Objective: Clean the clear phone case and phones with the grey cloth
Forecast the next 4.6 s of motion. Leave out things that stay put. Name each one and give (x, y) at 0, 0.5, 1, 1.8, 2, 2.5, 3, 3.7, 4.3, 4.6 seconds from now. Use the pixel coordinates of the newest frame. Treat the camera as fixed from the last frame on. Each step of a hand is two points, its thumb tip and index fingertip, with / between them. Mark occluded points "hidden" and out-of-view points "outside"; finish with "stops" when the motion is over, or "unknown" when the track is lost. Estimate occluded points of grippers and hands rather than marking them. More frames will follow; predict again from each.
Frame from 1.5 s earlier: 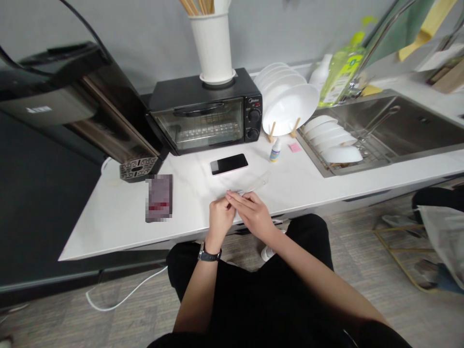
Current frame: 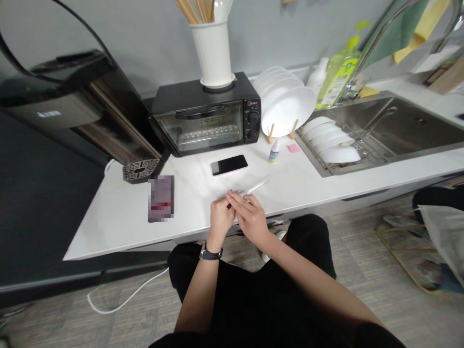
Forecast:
left hand: (234, 199)/(238, 208) (243, 198)/(246, 192) (240, 199)/(244, 201) (236, 199)/(241, 205) (242, 197)/(246, 194) (236, 198)/(240, 205) (243, 198)/(247, 193) (242, 198)/(245, 197) (238, 197)/(239, 208) (243, 198)/(245, 194)
right hand: (239, 207)/(226, 193) (268, 179)/(257, 169) (249, 202)/(233, 195) (246, 204)/(231, 195) (264, 188)/(249, 178) (243, 204)/(227, 193) (275, 183)/(263, 169) (259, 195)/(243, 185) (244, 202)/(227, 194) (262, 191)/(246, 182)

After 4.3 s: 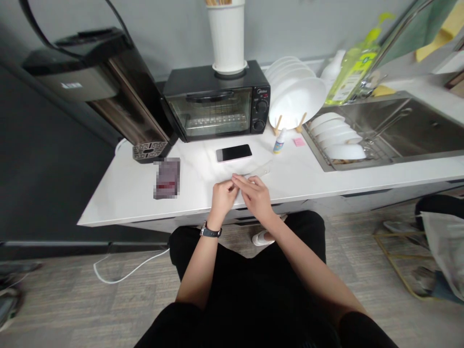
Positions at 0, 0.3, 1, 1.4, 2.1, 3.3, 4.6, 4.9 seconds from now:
left hand: (239, 183)/(239, 193) (244, 184)/(246, 181) (240, 184)/(241, 191) (244, 182)/(246, 179) (241, 184)/(246, 184) (243, 184)/(247, 180) (241, 185)/(246, 186) (243, 185)/(247, 180)
right hand: (244, 187)/(229, 177) (262, 179)/(248, 168) (248, 187)/(232, 178) (271, 171)/(259, 157) (257, 180)/(244, 168) (263, 176)/(253, 160) (254, 185)/(240, 172) (267, 173)/(257, 160)

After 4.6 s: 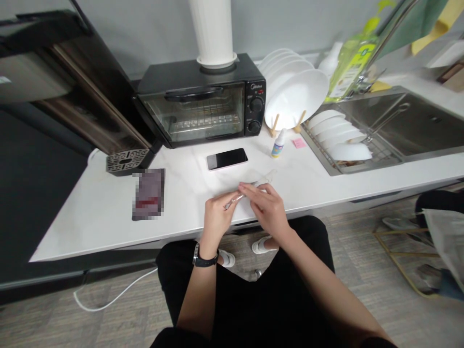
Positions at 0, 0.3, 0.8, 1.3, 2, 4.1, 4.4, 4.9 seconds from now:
clear phone case: (249, 190) (249, 190) (246, 190) (247, 191) (249, 189) (248, 183) (237, 190) (245, 190)
left hand: (238, 198)/(243, 199) (240, 198)/(245, 192) (238, 197)/(242, 195) (229, 198)/(234, 208) (241, 196)/(244, 191) (233, 198)/(238, 198) (233, 193)/(233, 192) (238, 196)/(245, 191)
right hand: (254, 197)/(236, 185) (268, 182)/(256, 168) (259, 192)/(241, 179) (236, 209)/(218, 195) (276, 181)/(263, 167) (234, 206)/(213, 196) (261, 188)/(247, 176) (258, 204)/(241, 191)

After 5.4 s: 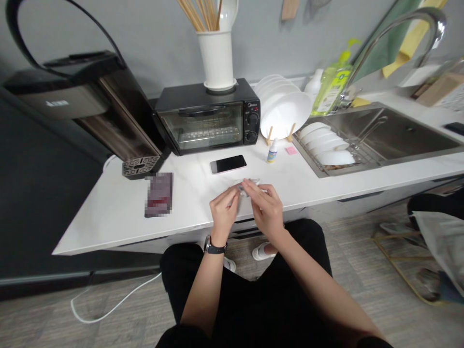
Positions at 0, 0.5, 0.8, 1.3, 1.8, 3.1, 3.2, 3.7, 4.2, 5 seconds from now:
clear phone case: (239, 189) (241, 187) (239, 188) (238, 188) (239, 187) (238, 193) (238, 195) (235, 197) (240, 193) (239, 193)
grey cloth: (245, 189) (247, 189) (245, 190) (245, 189) (250, 183) (267, 177) (267, 178) (251, 186) (224, 204) (236, 188)
left hand: (237, 193)/(244, 190) (238, 194)/(245, 191) (238, 194)/(245, 190) (239, 194)/(247, 190) (237, 193)/(244, 187) (235, 193)/(236, 177) (234, 192)/(234, 177) (232, 212)/(219, 178) (224, 211)/(217, 180) (231, 211)/(217, 178)
right hand: (255, 196)/(245, 183) (259, 196)/(244, 184) (258, 196)/(244, 183) (257, 196)/(244, 182) (258, 193)/(246, 179) (271, 180)/(268, 172) (275, 181)/(270, 176) (253, 187)/(248, 181) (225, 218)/(217, 213) (228, 205)/(231, 186)

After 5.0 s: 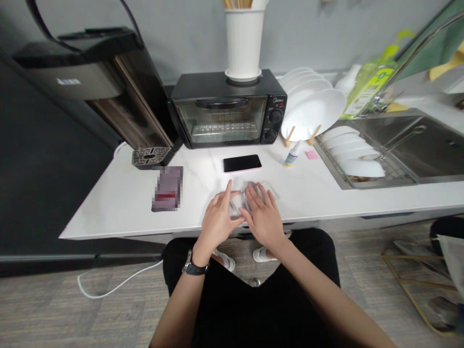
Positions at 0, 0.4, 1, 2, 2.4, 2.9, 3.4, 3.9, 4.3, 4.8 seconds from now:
grey cloth: (249, 191) (262, 206) (245, 205) (264, 192) (240, 199) (258, 186) (257, 197) (245, 193) (266, 191) (241, 196)
right hand: (240, 209)/(244, 188) (257, 219)/(257, 198) (240, 230)/(240, 205) (262, 212)/(266, 190) (227, 226)/(231, 200) (250, 205)/(258, 183) (254, 225)/(255, 200) (226, 222)/(233, 195) (262, 213)/(264, 192) (227, 228)/(230, 205)

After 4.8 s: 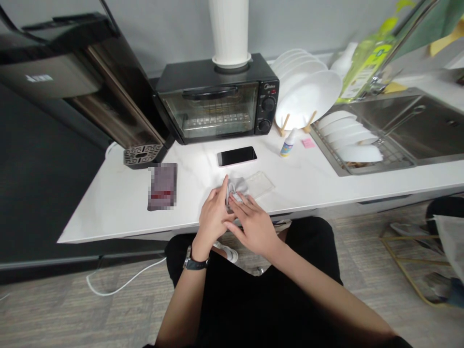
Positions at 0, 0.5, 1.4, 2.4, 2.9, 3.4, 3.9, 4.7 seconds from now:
grey cloth: (237, 190) (263, 178) (244, 186) (262, 189) (242, 192) (242, 187) (267, 177) (263, 177)
left hand: (233, 209)/(227, 176) (243, 209)/(230, 174) (235, 207)/(230, 175) (244, 208)/(233, 175) (238, 207)/(229, 176) (234, 207)/(229, 177) (242, 206)/(233, 174) (239, 206)/(230, 174)
right hand: (224, 223)/(226, 200) (248, 197)/(256, 178) (226, 211)/(232, 189) (254, 207)/(253, 191) (232, 226)/(232, 200) (221, 220)/(230, 191) (251, 199)/(258, 180) (241, 201)/(249, 179)

